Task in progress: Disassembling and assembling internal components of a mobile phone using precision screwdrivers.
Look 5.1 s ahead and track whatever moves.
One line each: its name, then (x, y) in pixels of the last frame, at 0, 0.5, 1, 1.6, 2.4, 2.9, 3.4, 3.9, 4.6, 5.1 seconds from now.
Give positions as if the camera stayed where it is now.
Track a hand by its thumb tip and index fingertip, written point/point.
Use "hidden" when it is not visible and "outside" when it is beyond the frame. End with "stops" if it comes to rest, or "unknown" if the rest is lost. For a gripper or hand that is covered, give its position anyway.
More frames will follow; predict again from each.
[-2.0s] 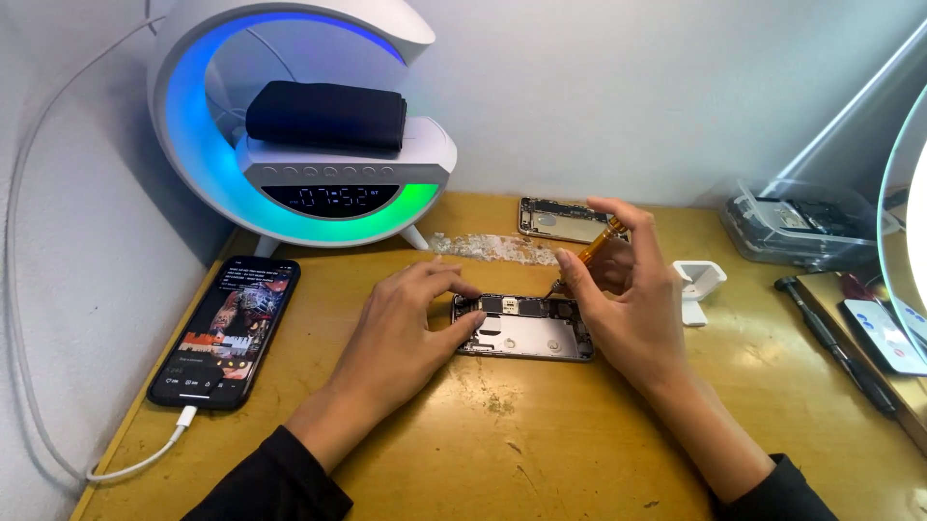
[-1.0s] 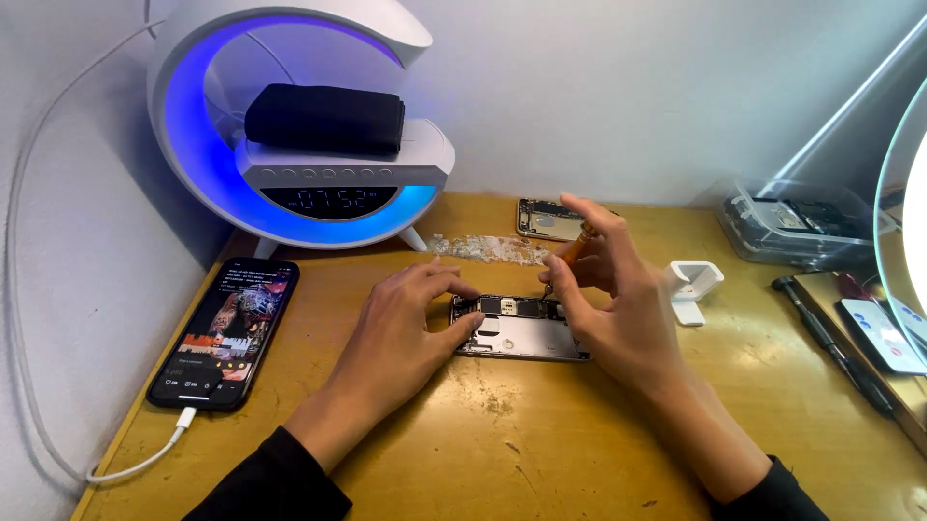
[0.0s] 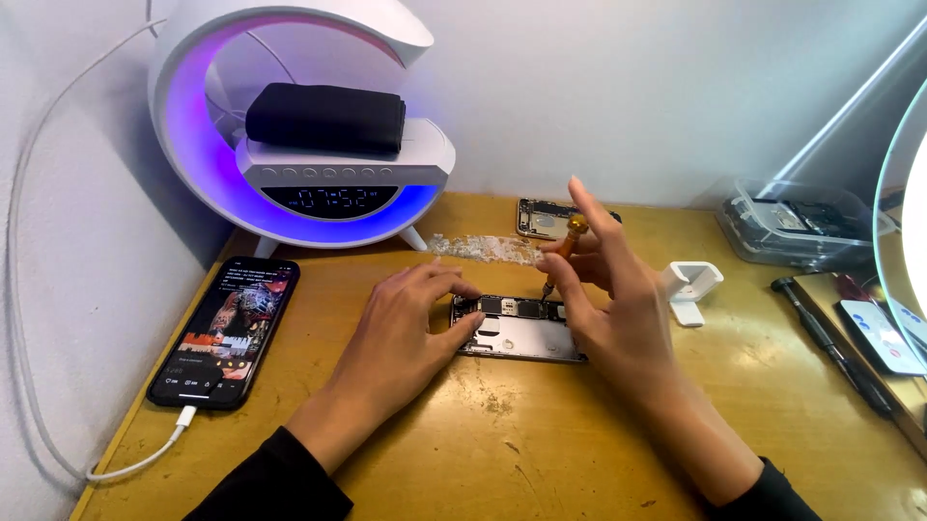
silver opened phone chassis: (521, 330) (520, 329) (517, 330) (525, 317) (690, 225) (670, 225) stops
gold opened phone chassis: (556, 221) (556, 221) (556, 221) (556, 221) (556, 221) (569, 221) (538, 274) (516, 324) stops
gold precision screwdriver: (563, 256) (564, 254) (570, 259) (718, 221) (783, 261) (789, 267) (700, 220) (601, 276) (603, 278) (601, 266)
left hand: (482, 319)/(475, 303) (482, 318)/(479, 302) (491, 335)/(479, 295) (506, 364)/(485, 273) (712, 246)/(677, 190) (677, 247)/(643, 184) (589, 297)/(558, 244) (563, 360)/(535, 276) (565, 349)/(541, 281) (567, 351)/(539, 276)
right hand: (547, 264)/(577, 186) (555, 256)/(566, 198) (553, 250)/(572, 197) (709, 232)/(666, 218) (709, 287)/(719, 281) (719, 287)/(725, 272) (665, 241)/(663, 185) (569, 291)/(607, 225) (578, 286)/(616, 219) (563, 286)/(632, 209)

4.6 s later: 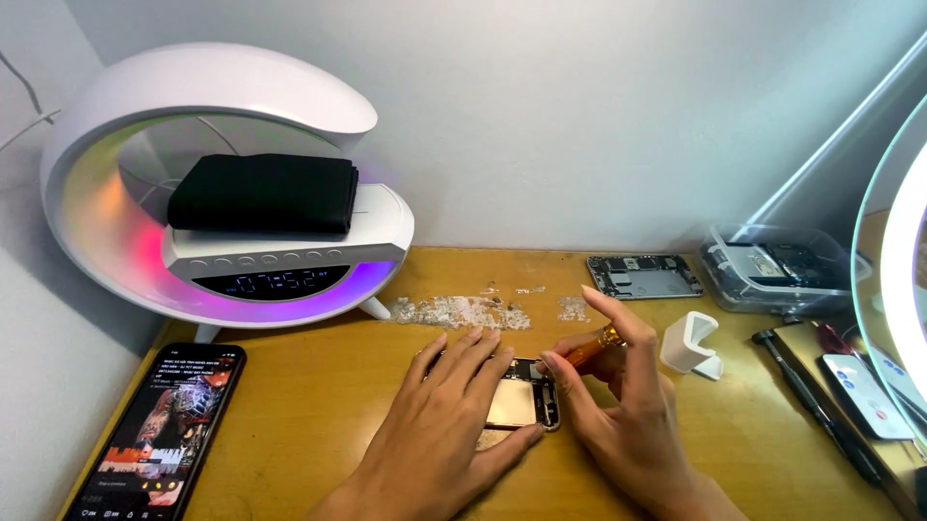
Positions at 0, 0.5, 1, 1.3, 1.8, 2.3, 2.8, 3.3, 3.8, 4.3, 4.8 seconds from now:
gold precision screwdriver: (579, 356) (575, 346) (577, 356) (567, 346) (567, 334) (569, 334) (569, 340) (578, 334) (606, 319) (602, 321) (593, 328)
left hand: (542, 431)/(515, 352) (546, 431)/(512, 347) (549, 426)/(520, 349) (550, 420)/(515, 349) (542, 429)/(507, 353) (548, 429)/(514, 352) (545, 427)/(513, 351) (546, 425)/(513, 352) (555, 406)/(538, 370) (544, 382)/(527, 376) (508, 371)/(528, 359)
right hand: (553, 363)/(590, 293) (537, 364)/(606, 284) (559, 365)/(606, 312) (542, 363)/(588, 305) (550, 349)/(576, 297) (550, 349)/(575, 293) (545, 361)/(582, 296) (565, 355)/(614, 283) (595, 331)/(640, 270) (590, 333)/(628, 276) (579, 342)/(617, 281)

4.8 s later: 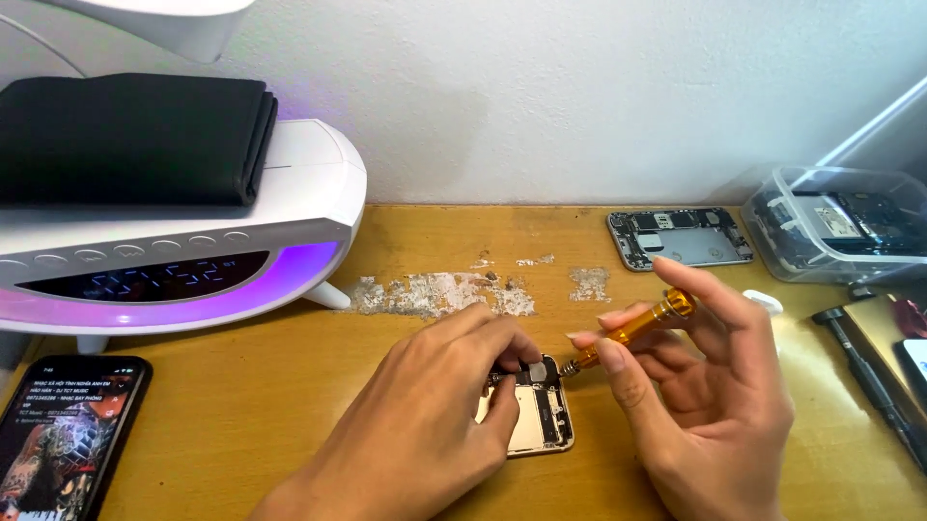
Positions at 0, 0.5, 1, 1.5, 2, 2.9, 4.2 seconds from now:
gold precision screwdriver: (623, 336) (621, 348) (623, 395) (619, 400) (620, 418) (604, 427) (645, 355)
left hand: (502, 390)/(529, 372) (526, 395)/(509, 399) (542, 334)/(526, 333) (540, 332)/(530, 333) (534, 313)/(533, 324) (511, 380)/(530, 367) (508, 409)/(536, 317)
right hand: (602, 354)/(660, 269) (601, 363)/(660, 277) (607, 409)/(662, 326) (601, 422)/(658, 339) (568, 435)/(630, 349) (568, 431)/(630, 350) (625, 359)/(668, 294)

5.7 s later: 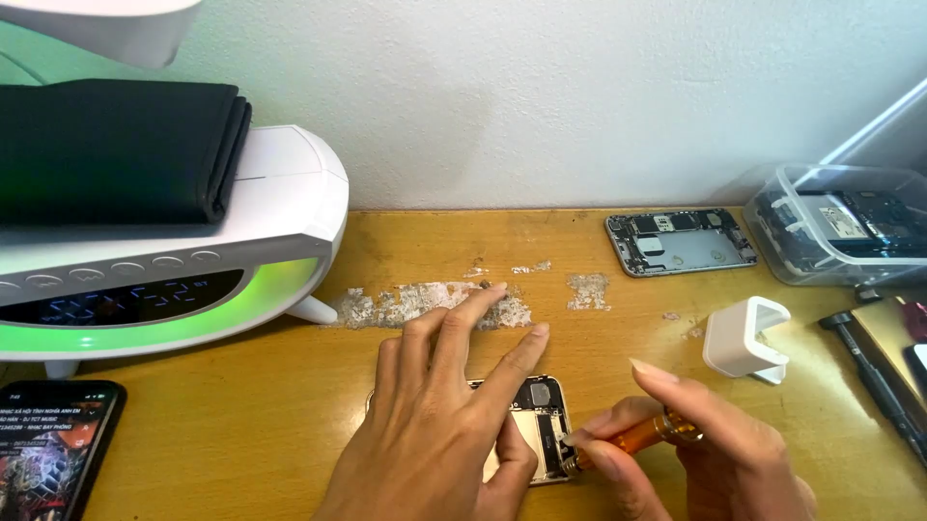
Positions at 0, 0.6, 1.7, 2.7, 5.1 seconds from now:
gold precision screwdriver: (630, 440) (602, 468) (617, 464) (661, 381) (877, 424)
left hand: (491, 437)/(538, 333) (493, 436)/(531, 344) (489, 434)/(533, 352) (489, 442)/(544, 329) (527, 432)/(555, 332)
right hand: (597, 454)/(635, 363) (570, 501)/(599, 391) (577, 480)/(612, 364) (630, 379)/(688, 310) unknown

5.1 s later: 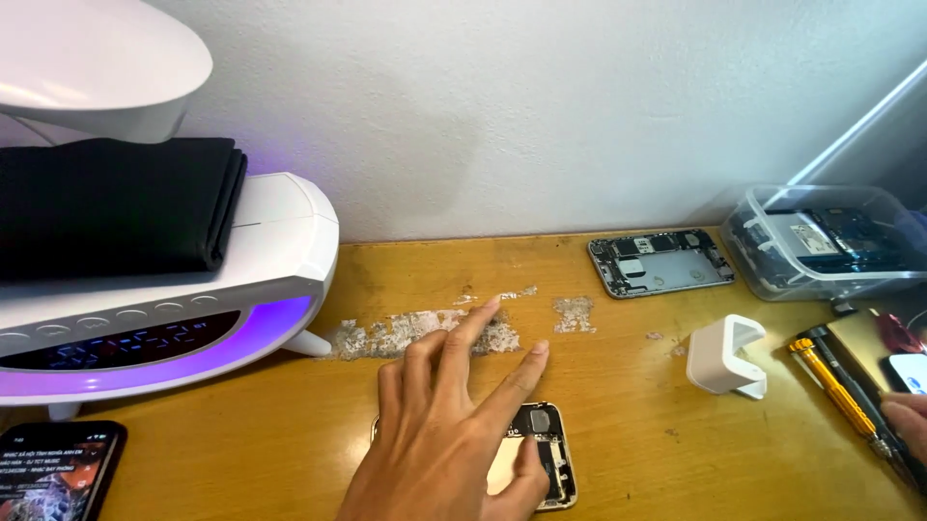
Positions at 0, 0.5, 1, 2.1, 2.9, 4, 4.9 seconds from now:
gold opened phone chassis: (481, 462) (493, 454) (480, 450) (466, 443) (459, 454) stops
black precision screwdriver: (866, 397) (871, 398) hidden (556, 445) (604, 435) (570, 453) (550, 403)
left hand: (520, 446)/(543, 347) (531, 363)/(527, 352) (529, 510)/(468, 398) (492, 512)/(464, 409) (423, 486)/(443, 455) (417, 484)/(462, 450) (412, 478)/(445, 452)

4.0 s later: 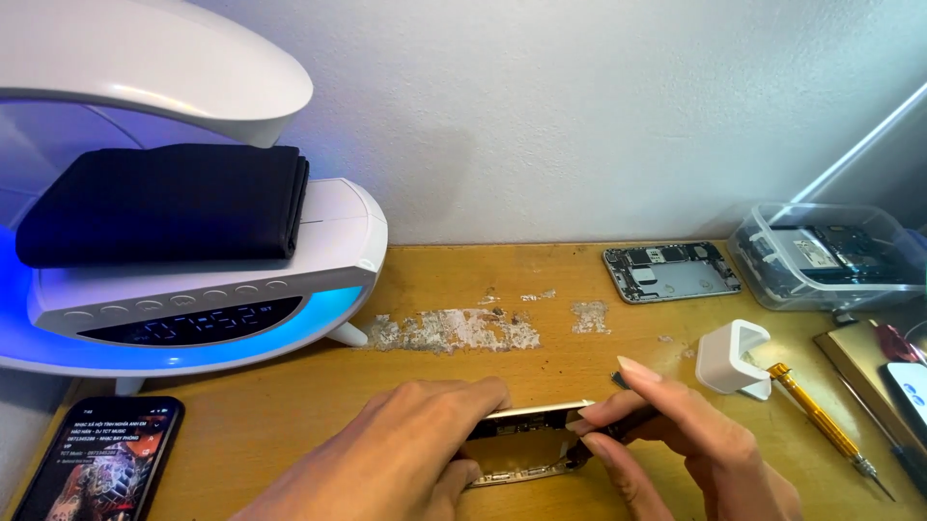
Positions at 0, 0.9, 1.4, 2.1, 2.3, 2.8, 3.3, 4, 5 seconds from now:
gold opened phone chassis: (500, 446) (496, 448) (501, 445) (519, 407) (518, 409) (522, 409) stops
black precision screwdriver: (613, 427) (584, 395) (597, 393) (624, 386) (616, 388) (623, 398) (625, 393) (601, 398) (572, 377)
left hand: (454, 471)/(494, 443) (449, 467)/(478, 444) (455, 462)/(488, 440) (473, 419)/(531, 380) (478, 429)/(528, 382) (466, 433)/(508, 417) (453, 463)/(506, 445) (465, 441)/(509, 441) (462, 445)/(506, 442)
right hand: (595, 439)/(618, 356) (561, 398)/(558, 335) (564, 393)/(584, 333) (611, 369)/(650, 311) (606, 367)/(640, 316) (613, 371)/(648, 319) (626, 375)/(658, 321) (606, 378)/(642, 340) (563, 361)/(572, 302)

